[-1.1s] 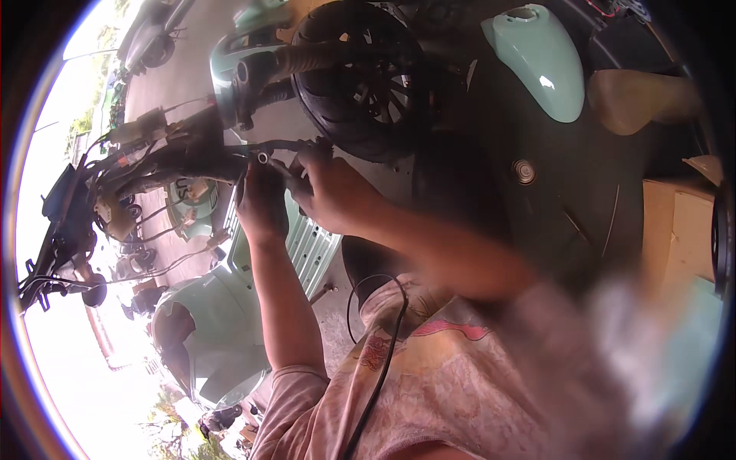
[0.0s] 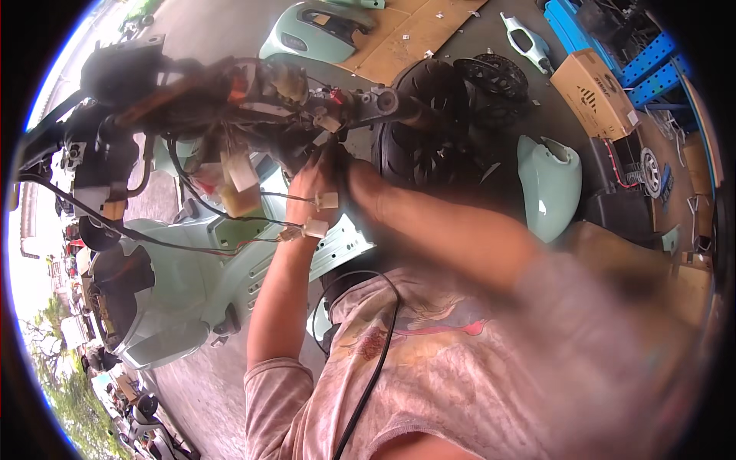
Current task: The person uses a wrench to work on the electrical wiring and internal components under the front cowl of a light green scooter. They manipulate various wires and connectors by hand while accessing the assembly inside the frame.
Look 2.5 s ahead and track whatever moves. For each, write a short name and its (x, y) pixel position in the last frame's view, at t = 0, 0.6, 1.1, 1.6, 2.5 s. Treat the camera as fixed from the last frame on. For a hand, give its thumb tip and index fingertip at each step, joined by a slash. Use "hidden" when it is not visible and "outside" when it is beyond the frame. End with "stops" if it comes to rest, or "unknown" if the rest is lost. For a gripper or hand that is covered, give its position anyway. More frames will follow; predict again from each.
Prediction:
left hand: (344, 179)/(335, 137) (352, 164)/(347, 144) (358, 160)/(351, 152) (332, 181)/(331, 146) (341, 159)/(339, 150)
right hand: (340, 150)/(324, 164) (342, 160)/(328, 175) (353, 160)/(350, 170) (321, 167)/(317, 160) (329, 177)/(324, 179)

